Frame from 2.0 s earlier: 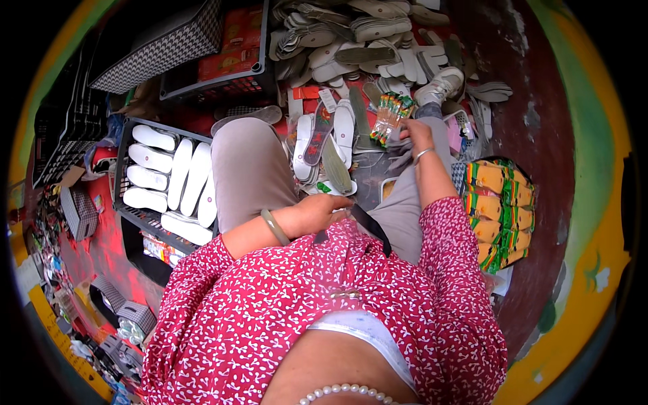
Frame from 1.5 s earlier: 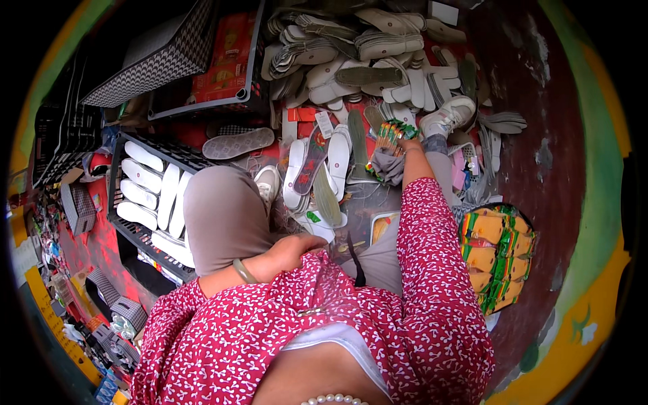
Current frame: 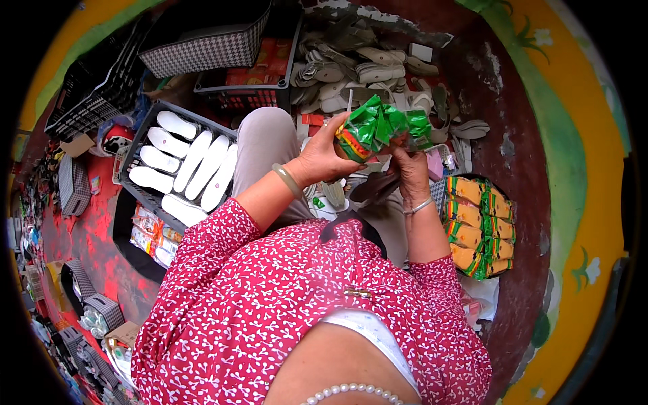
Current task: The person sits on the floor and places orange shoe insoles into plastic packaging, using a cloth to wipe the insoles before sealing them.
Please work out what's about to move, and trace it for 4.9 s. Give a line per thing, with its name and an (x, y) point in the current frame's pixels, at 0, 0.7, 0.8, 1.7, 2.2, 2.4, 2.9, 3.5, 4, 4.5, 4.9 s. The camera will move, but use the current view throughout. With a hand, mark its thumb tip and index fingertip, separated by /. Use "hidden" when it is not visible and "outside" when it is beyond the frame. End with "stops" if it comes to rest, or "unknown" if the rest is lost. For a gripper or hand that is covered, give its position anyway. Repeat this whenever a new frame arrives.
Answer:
gray cloth: (375, 186) (393, 192) (400, 197) (406, 186) (392, 189) (388, 189) (360, 192) (353, 189) (375, 175) (388, 143) (368, 176)
orange insole pack in plastic sleeve: (410, 130) (413, 150) (414, 142) (432, 150) (403, 147) (387, 153) (337, 154) (274, 135) (282, 162) (304, 178) (311, 197)
bundle of packaged orange insoles: (369, 130) (362, 153) (363, 167) (336, 138) (301, 140) (309, 158) stops
left hand: (363, 167)/(356, 117) (351, 169)/(363, 142) (352, 181)/(366, 161) (350, 156)/(351, 143) (341, 129)/(338, 127) (376, 127)/(368, 115) (329, 159)/(341, 130) (253, 126)/(292, 114) (275, 161)/(291, 123) (309, 143)/(321, 144) (333, 160)/(332, 173)
right hand: (390, 145)/(389, 139) (407, 164)/(413, 143) (427, 158)/(427, 139) (461, 157)/(448, 152) (426, 155)/(422, 154) (416, 147)/(411, 148) (362, 142)/(356, 148) (356, 155)/(355, 162) (393, 153)/(390, 157) (425, 138)/(406, 121) (398, 162)/(377, 130)

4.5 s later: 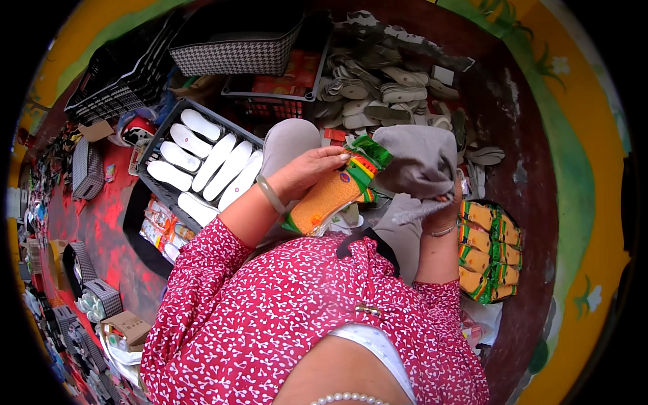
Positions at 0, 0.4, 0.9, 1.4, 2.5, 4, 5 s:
gray cloth: (417, 164) (400, 193) (407, 197) (374, 210) (433, 200) (386, 216) (369, 201)
orange insole pack in plastic sleeve: (335, 189) (340, 209) (336, 202) (330, 218) (323, 201) (340, 204) (330, 217)
left hand: (345, 156)/(355, 158) (366, 175)/(363, 188) (367, 182)/(361, 184) (365, 209)/(365, 209) (337, 177)/(341, 180) (342, 161)/(341, 175) (355, 205)/(354, 201)
right hand: (453, 162)/(436, 144) (431, 183)/(410, 150) (420, 172)/(400, 144) (368, 193)/(371, 187) (465, 180)/(449, 168) (390, 200)/(384, 189) (360, 193)/(360, 184)

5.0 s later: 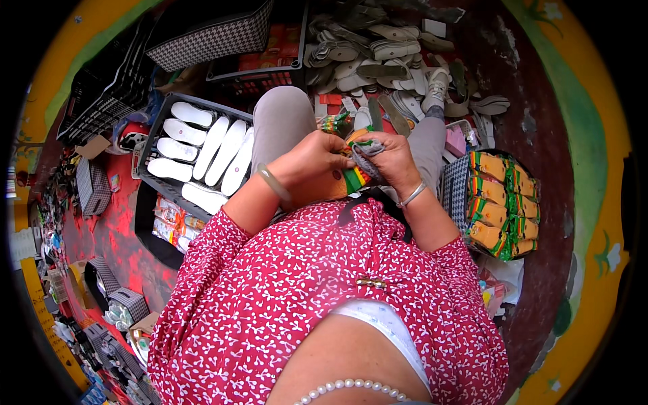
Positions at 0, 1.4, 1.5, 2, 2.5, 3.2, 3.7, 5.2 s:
gray cloth: (368, 159) (365, 113) (367, 114) (381, 119) (375, 120) (399, 112) (392, 121) (396, 73)
orange insole pack in plastic sleeve: (329, 180) (325, 154) (326, 155) (341, 154) (332, 153) (331, 125) (357, 133) (341, 126)
left hand: (353, 164)/(352, 161) (353, 104)/(376, 143) (354, 107)/(381, 145) (354, 147)/(365, 140) (341, 150)/(353, 139) (333, 130)/(341, 110) (364, 139)/(370, 120) (329, 99)/(351, 95)
right hand: (356, 151)/(356, 142) (353, 113)/(343, 81) (352, 108)/(348, 93) (372, 97)/(373, 95) (371, 94)/(369, 94) (430, 104)/(392, 75) (397, 92)/(402, 79) (436, 62)/(391, 42)

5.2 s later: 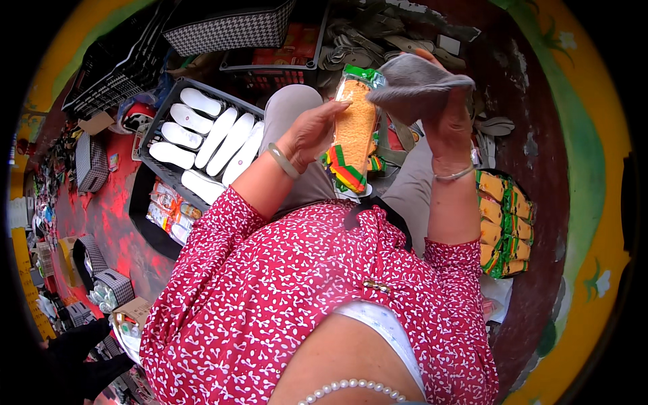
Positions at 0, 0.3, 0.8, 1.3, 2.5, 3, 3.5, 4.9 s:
gray cloth: (417, 87) (347, 112) (355, 113) (339, 133) (349, 147) (426, 114) (465, 120) (426, 123)
orange insole pack in plastic sleeve: (354, 132) (354, 137) (362, 138) (346, 110) (339, 100) (364, 121) (370, 119) (373, 136)
left hand: (347, 103)/(368, 103) (334, 88)/(360, 83) (345, 90)/(373, 88) (322, 82)/(347, 78) (329, 86)/(349, 83) (363, 112)/(373, 88) (370, 120)/(377, 87) (374, 128)/(381, 109)
right hand: (458, 82)/(415, 56) (339, 109)/(343, 78) (352, 105)/(361, 69) (330, 139)/(325, 101) (349, 142)/(346, 106) (476, 114)/(439, 79) (493, 102)/(473, 76) (451, 93)/(438, 90)

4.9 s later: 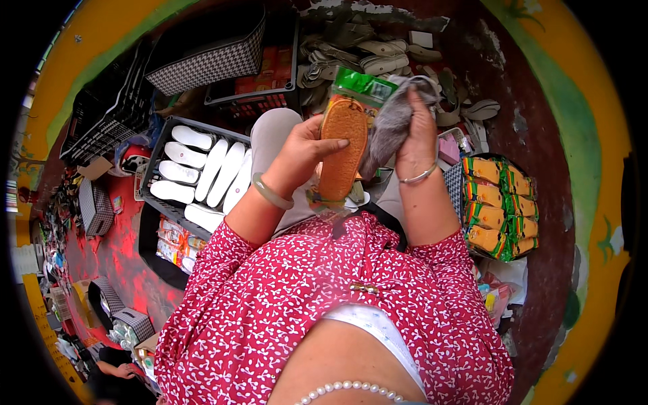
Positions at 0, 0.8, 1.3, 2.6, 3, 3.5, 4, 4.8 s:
gray cloth: (397, 122) (350, 164) (379, 148) (408, 154) (438, 130) (442, 141) (397, 154) (393, 157)
orange insole pack in plastic sleeve: (344, 145) (322, 110) (330, 124) (320, 135) (330, 141) (339, 142) (335, 142) (350, 148)
left hand: (343, 137)/(348, 118) (318, 101)/(318, 83) (315, 113)/(291, 74) (334, 112)/(337, 105) (346, 121)/(348, 112) (356, 128)/(361, 115) (353, 129)/(355, 118) (365, 134)/(372, 121)
right hand: (414, 85)/(402, 86) (339, 156)/(331, 144) (379, 151)/(373, 139) (442, 119)/(405, 110) (462, 111)/(437, 88) (469, 104)/(435, 83) (432, 127)/(402, 119) (411, 119)/(381, 111)

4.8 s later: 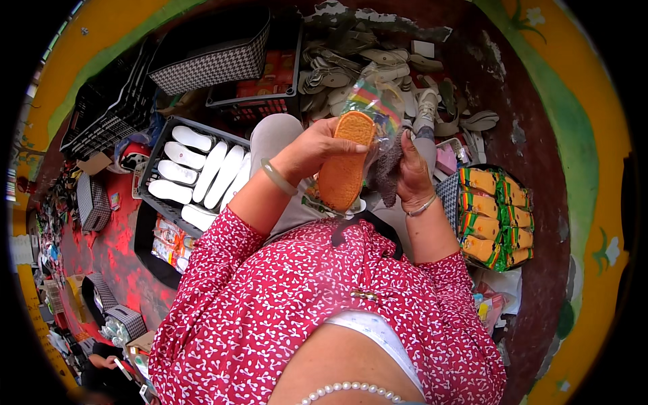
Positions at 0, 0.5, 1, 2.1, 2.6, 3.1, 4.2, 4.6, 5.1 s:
gray cloth: (389, 167) (396, 154) (403, 140) (405, 149) (409, 145) (400, 158) (440, 142) (371, 149) (401, 137)
orange insole pack in plastic sleeve: (346, 157) (368, 162) (340, 128) (368, 159) (361, 164) (355, 157) (328, 173) (351, 155) (357, 169)
left hand: (362, 143)/(369, 130) (390, 158)/(398, 145) (359, 116)/(362, 104) (384, 155)/(386, 139) (377, 160)/(379, 144) (372, 150)/(373, 135) (349, 169)/(352, 158) (366, 140)/(370, 127) (374, 161)/(378, 150)
right hand: (408, 130)/(379, 121) (388, 136)/(378, 125) (394, 131)/(390, 114) (416, 119)/(412, 109) (437, 111)/(430, 104) (407, 122)/(386, 107) (477, 119)/(458, 110) (374, 137)/(364, 124) (401, 121)/(398, 113)

